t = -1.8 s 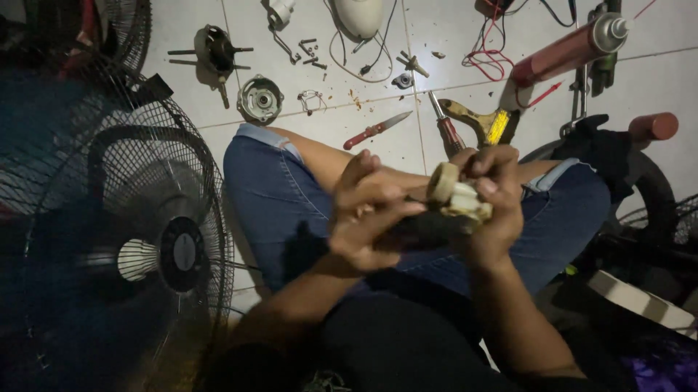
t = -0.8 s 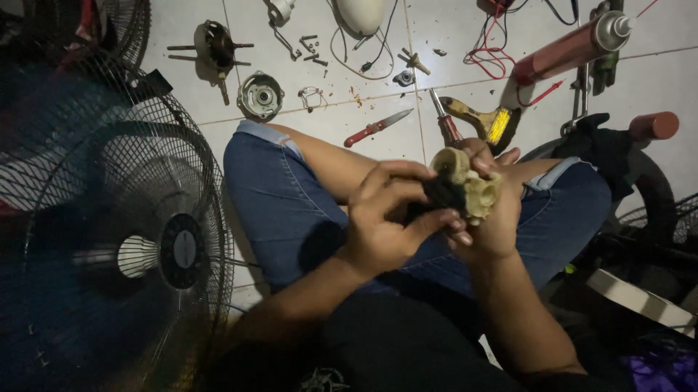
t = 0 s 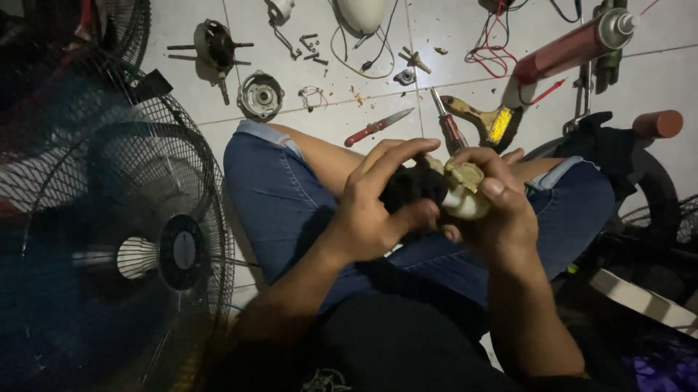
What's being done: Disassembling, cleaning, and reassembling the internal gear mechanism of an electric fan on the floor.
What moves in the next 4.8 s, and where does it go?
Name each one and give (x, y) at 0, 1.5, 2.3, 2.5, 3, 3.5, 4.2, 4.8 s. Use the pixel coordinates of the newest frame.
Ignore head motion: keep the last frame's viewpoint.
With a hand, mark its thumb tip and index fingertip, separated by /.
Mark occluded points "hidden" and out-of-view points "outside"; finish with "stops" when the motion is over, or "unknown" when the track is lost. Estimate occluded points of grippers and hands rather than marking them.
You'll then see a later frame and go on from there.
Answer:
cream plastic gearbox housing: (464, 191) (444, 152) (386, 90) (383, 90) (386, 94) (383, 94) (388, 113) (390, 113)
round cream plastic gear: (431, 166) (428, 156) (377, 96) (374, 97) (378, 98) (378, 100) (385, 112) (388, 114)
black cloth strip: (414, 187) (405, 155) (405, 157) (406, 157) (408, 152) (408, 151) (410, 159) (408, 162)
red and white handled screwdriver: (447, 122) (447, 122) (431, 105) (428, 105) (439, 113) (432, 117) (440, 117) (437, 108)
left hand: (444, 214)/(436, 141) (446, 174)/(425, 99) (402, 104)/(380, 81) (393, 98)/(377, 81) (404, 101)/(382, 83) (404, 103)/(384, 85) (400, 122)/(397, 102) (393, 120)/(397, 103)
right hand: (484, 192)/(453, 157) (461, 136)/(424, 118) (454, 141)/(455, 137) (444, 119)/(442, 99) (461, 120)/(460, 99) (454, 126)/(452, 106) (463, 127)/(456, 115) (461, 123)/(451, 112)

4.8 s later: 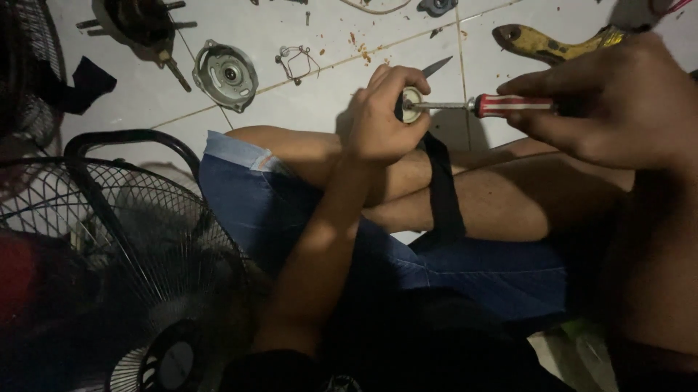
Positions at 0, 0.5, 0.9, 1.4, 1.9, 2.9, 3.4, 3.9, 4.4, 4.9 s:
cream plastic gearbox housing: (412, 102) (401, 94) (401, 74) hidden hidden hidden hidden hidden hidden hidden
round cream plastic gear: (410, 106) (372, 82) (373, 70) (400, 106) (414, 117) (416, 112) (417, 107) (416, 106) (411, 101) (410, 101)
black cloth strip: (442, 185) (447, 178) (453, 167) (441, 188) (442, 191) (446, 183) stops
red and white handled screwdriver: (491, 106) (466, 66) (457, 45) stops
red-handled knife: (436, 66) (436, 66) (436, 66) (484, 60) (559, 51) (559, 46) (556, 57) (562, 60) (553, 73) (530, 46)
left hand: (418, 109)/(423, 91) (404, 84)/(385, 72) (409, 66)/(381, 42) (436, 108)/(422, 90) (446, 120)/(434, 101) (442, 125)/(437, 92) (447, 104)/(431, 85) (443, 102)/(427, 80) (443, 99)/(422, 79) (427, 103)/(418, 76)
right hand: (532, 119)/(516, 93) (515, 86)/(507, 66) (549, 54)/(549, 36) (420, 110)/(413, 100) (557, 65)/(562, 32) (529, 62)/(512, 54) (521, 62)/(517, 54) (523, 68)/(514, 61) (493, 81)/(497, 71) (473, 47)/(472, 56)

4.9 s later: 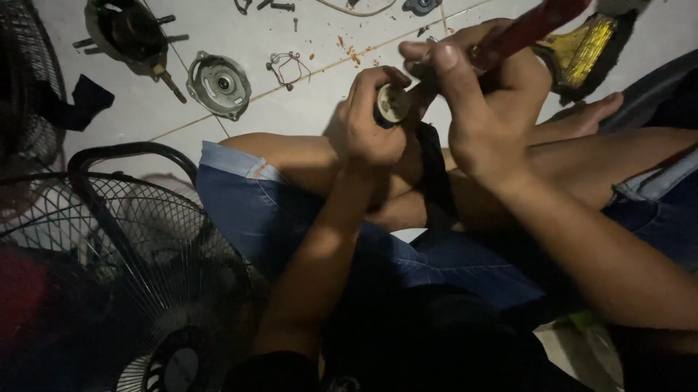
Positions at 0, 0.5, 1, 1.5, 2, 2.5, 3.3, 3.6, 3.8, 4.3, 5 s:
round cream plastic gear: (393, 102) (409, 114) (410, 118) (410, 116) (409, 117) (411, 116) (412, 116) (411, 116) (409, 118) (388, 103) (387, 103)
black cloth strip: (435, 180) (438, 180) (437, 183) (439, 184) (439, 184) (441, 196) (440, 186) (441, 186) (441, 184) (435, 182) (432, 174)
red-handled knife: (496, 46) (523, 41) (504, 51) (540, 60) (525, 50) (530, 89) (513, 52) (521, 54) (532, 56) (413, 90) (404, 86)
left hand: (411, 103)/(398, 78) (431, 105)/(419, 89) (429, 119)/(420, 95) (432, 117)/(419, 91) (428, 118)/(420, 98) (434, 111)/(418, 88) (427, 121)/(422, 94) (429, 118)/(422, 96) (437, 117)/(425, 100) (392, 103)/(395, 74) (391, 110)/(388, 75)
right hand: (441, 50)/(443, 58) (472, 45)/(470, 51) (505, 20)/(488, 43) (484, 56)/(489, 62) (505, 34)/(499, 44) (464, 85)/(464, 95) (494, 40)/(491, 43) (496, 47)/(498, 48) (518, 34)/(518, 42) (404, 106)/(422, 106) (409, 110)/(417, 97)

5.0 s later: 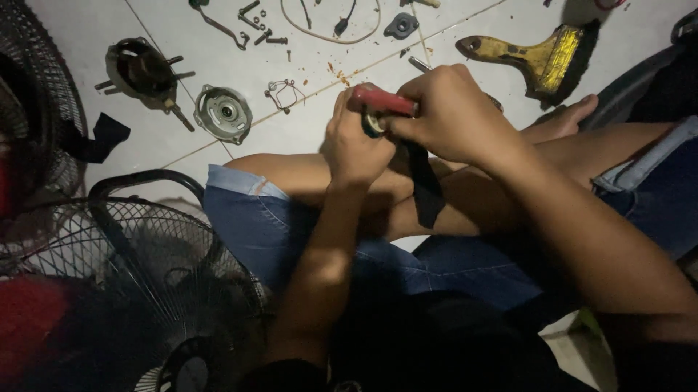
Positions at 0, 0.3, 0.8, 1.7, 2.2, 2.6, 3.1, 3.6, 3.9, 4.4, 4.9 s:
cream plastic gearbox housing: hidden hidden hidden (392, 104) (391, 106) (391, 107) (396, 102) (393, 94) (378, 90) (375, 93) (355, 114)
round cream plastic gear: (376, 120) (370, 107) (376, 109) (382, 107) (389, 111) (454, 65) hidden hidden hidden (425, 101) (425, 101)
black cloth strip: (424, 183) (422, 175) (419, 175) (418, 177) (423, 184) (421, 176) (425, 173) (421, 164) (419, 157) (419, 161) (415, 165)
red-handled knife: (387, 102) (427, 40) (438, 15) (463, 20) (496, 28) stops
yellow paintbrush: (537, 59) (537, 59) (537, 59) (537, 59) (537, 59) (537, 59) (537, 59) (537, 59) (537, 59) (567, 60) (537, 63)
left hand: (381, 125)/(375, 94) (391, 110)/(374, 92) (397, 115)/(380, 98) (412, 116)/(386, 83) (377, 138)/(380, 79) (416, 122)/(385, 83) (420, 119)/(380, 74) (392, 105)/(367, 55) (370, 88)/(368, 65) (375, 94)/(370, 75) (335, 104)/(363, 74)
right hand: (395, 124)/(403, 112) (430, 69)/(437, 64) (448, 32)/(449, 21) (429, 62)/(440, 35) (392, 137)/(384, 85) (459, 87)/(457, 51) (431, 116)/(412, 46) (400, 115)/(400, 80) (403, 116)/(396, 75) (508, 60)/(515, 63) outside

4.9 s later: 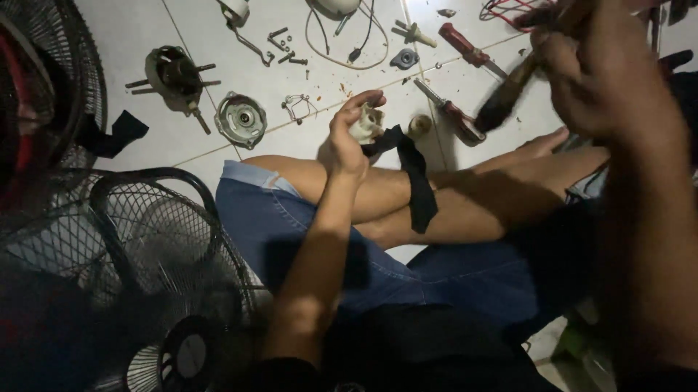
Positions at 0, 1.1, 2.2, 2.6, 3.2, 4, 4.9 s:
black cloth strip: (416, 172) (423, 164) (428, 178) (417, 154) (418, 156) (420, 146) (429, 178)
yellow paintbrush: (523, 71) (455, 35) (437, 64) (455, 33) (458, 26) (465, 33) (443, 45)
left hand: (352, 113)/(377, 92) (358, 115)/(384, 105) (372, 130)/(384, 91) (358, 125)/(363, 77) (362, 123)/(370, 79) (360, 124)/(349, 72) (375, 126)/(383, 80)
right hand: (548, 39)/(561, 30) (426, 69)/(462, 34) (417, 120)/(412, 91) (422, 64)/(457, 71) (426, 53)/(450, 69) (428, 63)/(455, 57) (394, 111)/(397, 102)

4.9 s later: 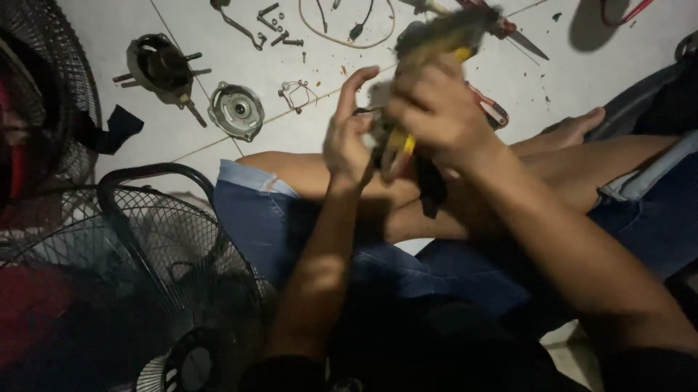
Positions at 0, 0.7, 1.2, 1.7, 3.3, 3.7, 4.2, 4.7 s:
cream plastic gearbox housing: (374, 131) (361, 131) (365, 137) (362, 125) (347, 111) (325, 97) (315, 103) (317, 106)
black cloth strip: (430, 185) (426, 169) (424, 173) (416, 158) (402, 151) (396, 139) stops
yellow paintbrush: (425, 76) (439, 101) (429, 120) (544, 42) (530, 105) stops
red spray can: hidden hidden hidden outside hidden (476, 110) (440, 145) (430, 145)
left hand: (368, 128)/(376, 71) (350, 128)/(352, 69) (353, 129)/(369, 71) (345, 135)/(348, 68) (340, 109)/(319, 82) (296, 90)/(308, 83) (276, 91)/(305, 84) (277, 94)/(310, 91)
right hand: (384, 121)/(388, 108) (433, 100)/(481, 71) (432, 108)/(473, 75) (548, 36)/(541, 42) unknown

